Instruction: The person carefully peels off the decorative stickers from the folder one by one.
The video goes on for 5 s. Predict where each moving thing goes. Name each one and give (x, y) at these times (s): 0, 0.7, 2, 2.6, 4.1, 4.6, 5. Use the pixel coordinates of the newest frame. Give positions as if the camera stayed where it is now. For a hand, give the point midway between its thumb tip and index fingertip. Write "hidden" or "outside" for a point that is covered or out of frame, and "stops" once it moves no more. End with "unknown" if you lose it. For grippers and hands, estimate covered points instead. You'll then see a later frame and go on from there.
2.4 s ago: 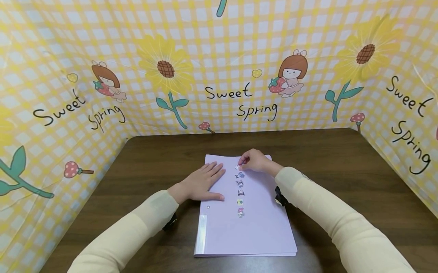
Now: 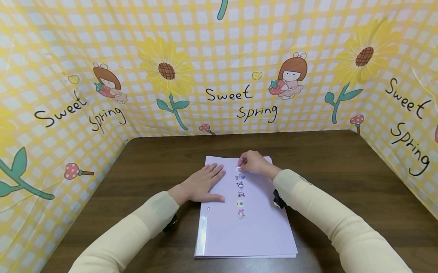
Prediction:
small pink and white cartoon sticker: (240, 168) (240, 165) (259, 156) (277, 153) (286, 156) stops
right hand: (231, 167) (232, 165) (253, 156) (271, 153) (279, 155) stops

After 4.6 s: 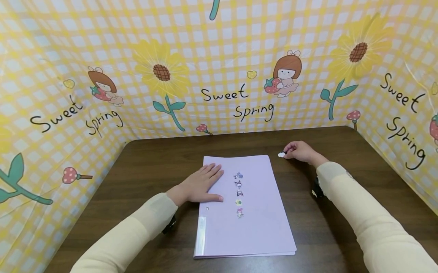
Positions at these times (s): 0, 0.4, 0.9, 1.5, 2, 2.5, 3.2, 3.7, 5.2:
right hand: (277, 154) (276, 154) (276, 152) (260, 155) (242, 166) (233, 173) (233, 176) (231, 176) (233, 170)

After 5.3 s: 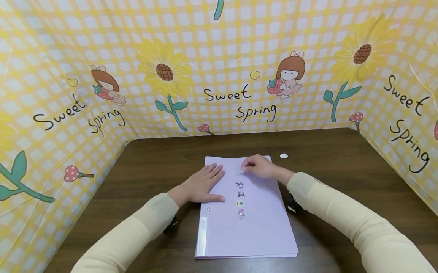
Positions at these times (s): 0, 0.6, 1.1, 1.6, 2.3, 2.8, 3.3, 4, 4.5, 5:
blue and purple cartoon sticker: (241, 173) (248, 167) (257, 165) (270, 160) (290, 154) (297, 154) (296, 154) (296, 155) (296, 156) (293, 158)
right hand: (235, 169) (243, 164) (252, 162) (265, 158) (284, 154) (290, 153) (289, 154) stops

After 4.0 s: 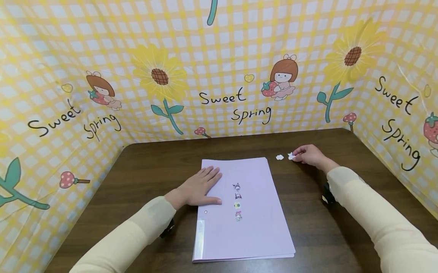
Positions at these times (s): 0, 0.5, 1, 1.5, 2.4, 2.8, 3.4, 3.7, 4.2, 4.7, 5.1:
right hand: (284, 157) (284, 158) (284, 157) (283, 155) (252, 165) (236, 174) (227, 183) stops

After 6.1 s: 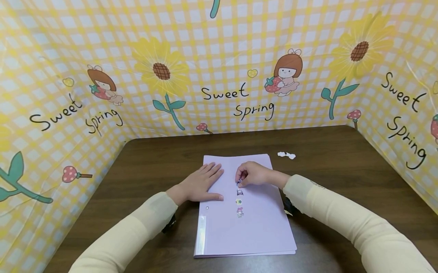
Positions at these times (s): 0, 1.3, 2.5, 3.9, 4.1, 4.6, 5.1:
dark-eared purple cartoon sticker: (240, 183) (245, 175) (286, 154) (302, 155) stops
right hand: (230, 183) (241, 176) (279, 154) (294, 155) (294, 155) (294, 154) (292, 151)

